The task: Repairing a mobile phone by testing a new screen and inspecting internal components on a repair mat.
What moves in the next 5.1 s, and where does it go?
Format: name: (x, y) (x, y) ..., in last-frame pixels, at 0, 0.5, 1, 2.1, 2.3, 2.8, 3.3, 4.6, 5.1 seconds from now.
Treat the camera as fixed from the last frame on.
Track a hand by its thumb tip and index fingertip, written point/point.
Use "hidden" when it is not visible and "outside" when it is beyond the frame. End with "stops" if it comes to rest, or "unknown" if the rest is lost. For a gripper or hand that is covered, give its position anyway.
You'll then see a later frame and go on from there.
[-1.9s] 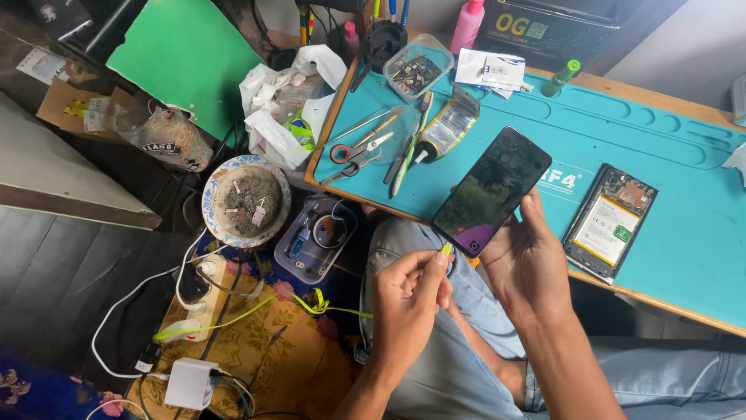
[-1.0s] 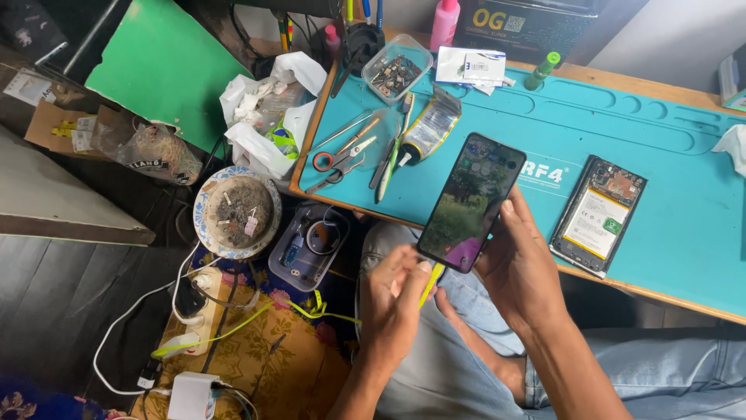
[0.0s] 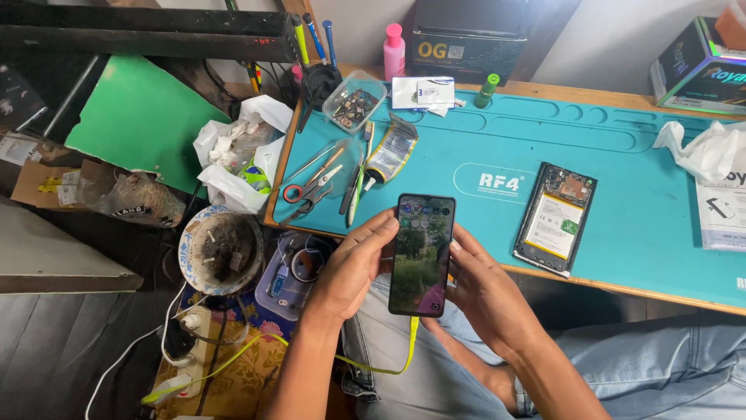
black smartphone with lit screen: (422, 255) (422, 256) (402, 260) (380, 260) (393, 251) (419, 216) (427, 195) (423, 201) (422, 200)
flat red and purple box: hidden hidden outside (425, 221) (460, 181) stops
left hand: (393, 227)/(416, 214) (391, 229)/(408, 209) (374, 232)/(389, 216) (352, 231)/(349, 211) (363, 219)/(365, 198) (399, 179)/(397, 165) (405, 211)/(402, 190) (391, 215)/(402, 209) (396, 215)/(402, 209)
right hand: (453, 248)/(433, 221) (524, 239)/(495, 218) outside (435, 219)/(452, 200) (431, 218)/(418, 205) (448, 209)/(427, 185) (459, 190)/(438, 168) (454, 202)/(432, 173) (452, 204)/(431, 172)

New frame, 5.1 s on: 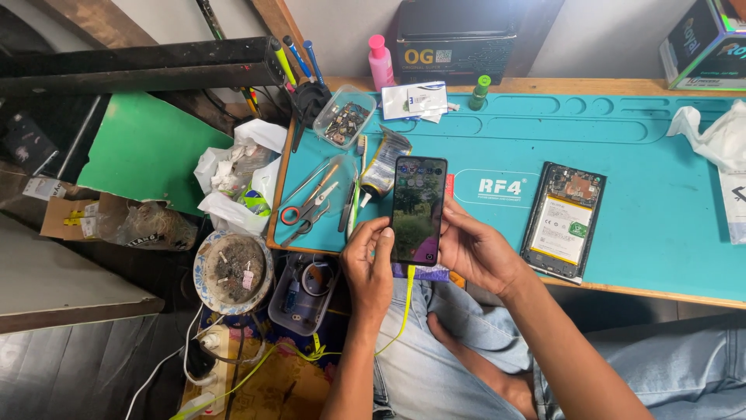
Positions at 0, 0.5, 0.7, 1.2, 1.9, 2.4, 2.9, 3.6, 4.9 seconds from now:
left hand: (388, 230)/(396, 222) (396, 229)/(399, 225) (397, 228)/(399, 225) (426, 226)/(404, 190) (440, 219)/(433, 188) (386, 223)/(392, 196) (392, 225)/(394, 202) (395, 223)/(395, 201) (406, 224)/(397, 202)

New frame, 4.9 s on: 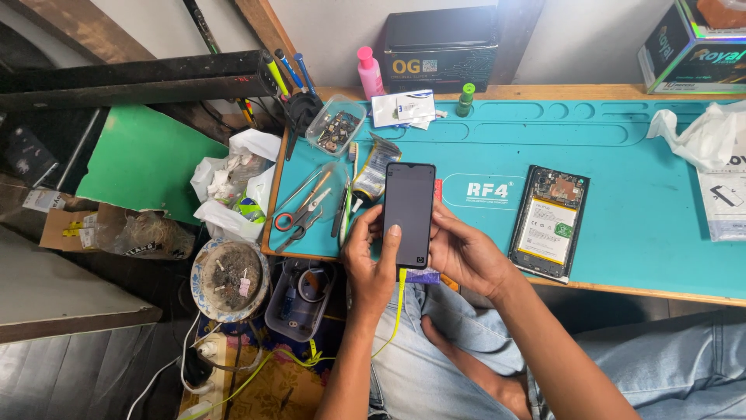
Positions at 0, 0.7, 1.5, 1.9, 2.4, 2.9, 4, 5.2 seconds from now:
left hand: (397, 225)/(388, 204) (396, 227)/(388, 205) (435, 221)/(421, 180) (429, 223)/(415, 180) (391, 239)/(411, 209) (387, 251)/(384, 207) (387, 238)/(373, 195) (377, 231)/(386, 204)

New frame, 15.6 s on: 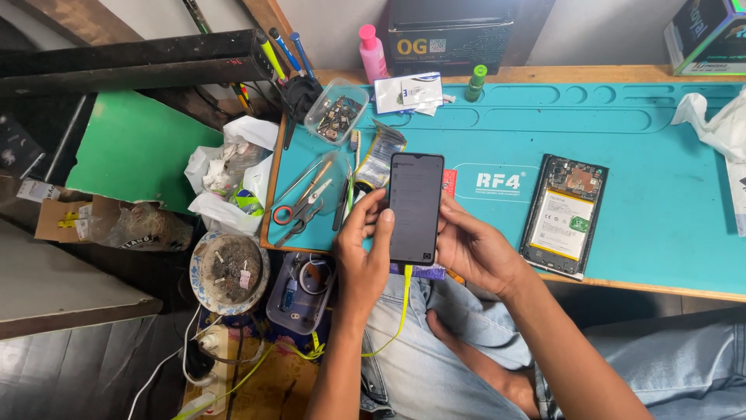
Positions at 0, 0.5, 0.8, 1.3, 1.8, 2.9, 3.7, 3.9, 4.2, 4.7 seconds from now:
left hand: (390, 212)/(387, 191) (406, 244)/(410, 209) (394, 243)/(397, 204) (396, 269)/(394, 230) (403, 271)/(392, 227) (412, 256)/(389, 210) (411, 258)/(381, 211) stops

